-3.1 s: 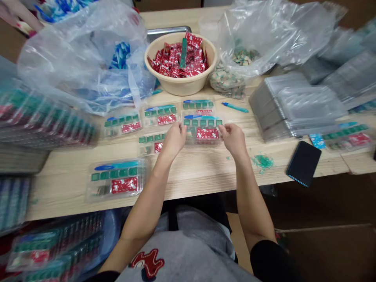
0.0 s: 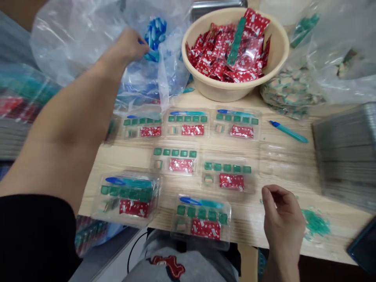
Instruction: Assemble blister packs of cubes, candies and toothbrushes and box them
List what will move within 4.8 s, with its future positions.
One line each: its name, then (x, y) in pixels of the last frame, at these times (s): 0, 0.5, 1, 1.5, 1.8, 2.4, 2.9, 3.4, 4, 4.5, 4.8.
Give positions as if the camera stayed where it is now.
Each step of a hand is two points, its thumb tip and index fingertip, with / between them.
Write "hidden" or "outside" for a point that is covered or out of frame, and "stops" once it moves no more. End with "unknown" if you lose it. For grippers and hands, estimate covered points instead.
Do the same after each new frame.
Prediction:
clear blister pack with green cubes and red packet: (227, 172) (227, 172) (227, 172) (230, 176) (236, 183) (236, 183) (236, 183) (236, 183) (232, 177) (232, 170) (233, 168)
blue and teal toothbrush: hidden (190, 127) (232, 165) (217, 157) (224, 134) (232, 162) (231, 163) (231, 163) (230, 161) (230, 157) (233, 156)
clear tray lid with green cubes: (227, 168) (227, 168) (227, 168) (230, 167) (273, 175) (328, 195) (252, 170) (247, 171) (231, 166) (232, 164) (234, 164)
left hand: (148, 49)/(145, 50) (172, 131)/(176, 140) (216, 166)/(215, 173) (200, 161)/(207, 167) (204, 142)/(210, 152) (218, 156)/(224, 149) (213, 168)/(220, 157) (216, 162)/(216, 152) (208, 169)/(210, 159) (206, 161)/(210, 156) (210, 162)/(212, 151)
right hand: (262, 186)/(262, 187) (251, 185)/(249, 177) (253, 190)/(250, 177) (252, 189)/(255, 178) (307, 207)/(311, 198) (354, 232)/(363, 227) (285, 194)/(289, 182) (277, 196)/(282, 182) (253, 187)/(258, 175) (255, 183)/(256, 173) (251, 184)/(255, 175)

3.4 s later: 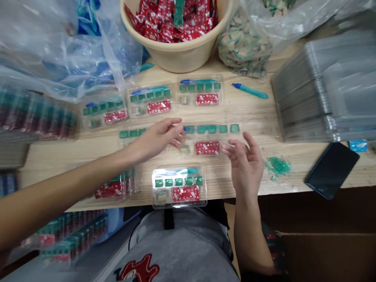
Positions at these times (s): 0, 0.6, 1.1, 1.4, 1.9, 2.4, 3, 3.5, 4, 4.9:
clear blister pack with green cubes and red packet: (203, 140) (201, 139) (201, 134) (202, 132) (202, 131) hidden hidden hidden outside outside
blue and teal toothbrush: (200, 128) (199, 127) (200, 123) (202, 121) (199, 111) hidden hidden hidden outside outside
clear tray lid with green cubes: (211, 129) (202, 132) (202, 130) (203, 129) (203, 124) hidden hidden hidden hidden outside
left hand: (182, 127)/(184, 121) (179, 139)/(182, 130) (178, 132)/(182, 128) (180, 131)/(182, 122) unknown
right hand: (239, 144)/(245, 133) (223, 145)/(227, 135) (224, 141)/(226, 133) (222, 144)/(226, 136) (231, 141)/(240, 125) unknown

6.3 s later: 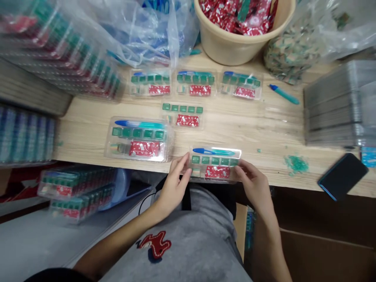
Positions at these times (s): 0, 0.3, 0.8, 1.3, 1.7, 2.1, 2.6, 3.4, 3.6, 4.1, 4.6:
clear blister pack with green cubes and red packet: (215, 164) (184, 149) (133, 138) (133, 138) (133, 138) hidden hidden hidden hidden hidden hidden
clear blister pack without a toothbrush: (183, 114) (183, 114) (180, 111) (219, 134) (233, 142) (139, 131) (128, 135) (128, 135) (128, 135) (128, 135) hidden
clear blister pack with green cubes and red packet: (196, 83) (196, 83) (196, 83) (196, 83) (196, 83) (196, 83) (196, 83) (195, 98) (201, 122) (221, 152) (179, 139)
left hand: (189, 169)/(190, 153) (140, 157)/(139, 135) (97, 141)/(96, 125) (202, 162)/(205, 145) (197, 148)/(198, 130) (88, 151)/(74, 131) (88, 143)/(87, 129) (195, 173)/(209, 168) (195, 160)/(205, 150) (201, 149)/(202, 132) (81, 144)/(70, 125)
right hand: (235, 166)/(233, 162) (212, 156)/(217, 148) (192, 121)/(195, 120) (231, 142)/(235, 145) (250, 159)/(251, 158) (181, 145)/(189, 129) (186, 111)/(186, 103) (197, 121)/(199, 108) (206, 146)/(206, 135) (241, 161)/(239, 160) (218, 152)/(231, 135)

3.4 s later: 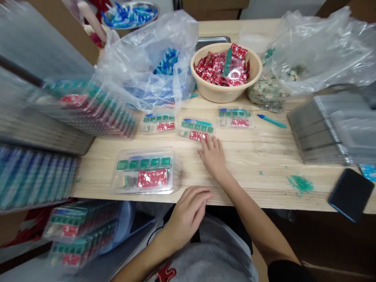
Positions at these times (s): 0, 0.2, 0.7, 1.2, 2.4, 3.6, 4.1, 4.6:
clear blister pack with green cubes and red packet: (196, 130) (203, 151) (224, 178) (189, 176) (130, 172) (130, 172) hidden hidden
clear blister pack with green cubes and red packet: (159, 121) (159, 121) (159, 121) (159, 121) (173, 128) (176, 171) (129, 174) (129, 174)
clear blister pack with green cubes and red packet: (234, 118) (234, 118) (234, 118) (234, 118) (234, 118) (234, 118) (234, 118) (227, 137)
left hand: (203, 202)/(216, 197) (202, 189)/(209, 179) (206, 178)/(205, 162) (123, 190)/(125, 181) (140, 226)/(143, 215) (125, 195)/(112, 175) (90, 178)/(87, 163) (196, 213)/(209, 206)
right hand: (199, 150)/(200, 138) (210, 172)/(208, 162) (244, 186)/(242, 184) (221, 183)/(229, 167) (185, 146)/(180, 137) (214, 184)/(225, 156) (187, 150)/(186, 137) (224, 154)/(224, 145)

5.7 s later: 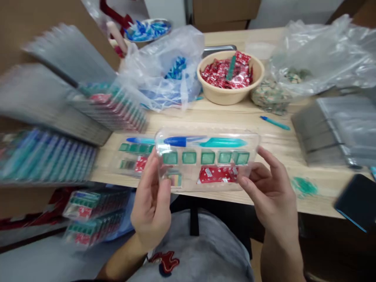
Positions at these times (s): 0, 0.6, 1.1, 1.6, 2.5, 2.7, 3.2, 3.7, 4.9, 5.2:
clear blister pack with green cubes and red packet: (206, 161) (135, 154) (144, 149) (93, 133) (80, 123) (80, 123) (78, 125) (80, 126) (83, 122) (83, 122)
stack of filled blister packs: (135, 159) (135, 159) (146, 157) (105, 140) (99, 132) (99, 132) (98, 131) (99, 131) stops
left hand: (166, 182)/(153, 161) (111, 153)/(112, 141) (110, 153)/(114, 143) (81, 142)/(95, 133) (86, 156)/(101, 143) (90, 155)/(104, 140) (94, 154)/(103, 141) (98, 151)/(104, 140) (105, 138)/(94, 137) (117, 139)/(106, 133)
right hand: (238, 175)/(254, 148) (154, 161)/(154, 146) unknown

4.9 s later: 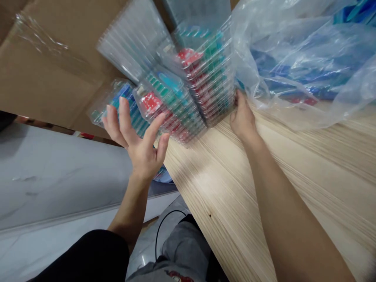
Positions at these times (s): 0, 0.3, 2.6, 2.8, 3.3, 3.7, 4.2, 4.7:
left hand: (166, 129)/(156, 123) (178, 134)/(171, 122) (184, 152)/(187, 142) (183, 151)/(186, 143) (185, 155)/(189, 147) (188, 156)/(191, 149) (194, 200)/(215, 190) outside/(242, 243)
right hand: (227, 108)/(233, 87) (231, 110)/(234, 89) (235, 113)/(237, 91) (236, 112)/(239, 92) (235, 113)/(236, 92) (235, 125)/(236, 102) (184, 205)/(192, 182) outside/(278, 272)

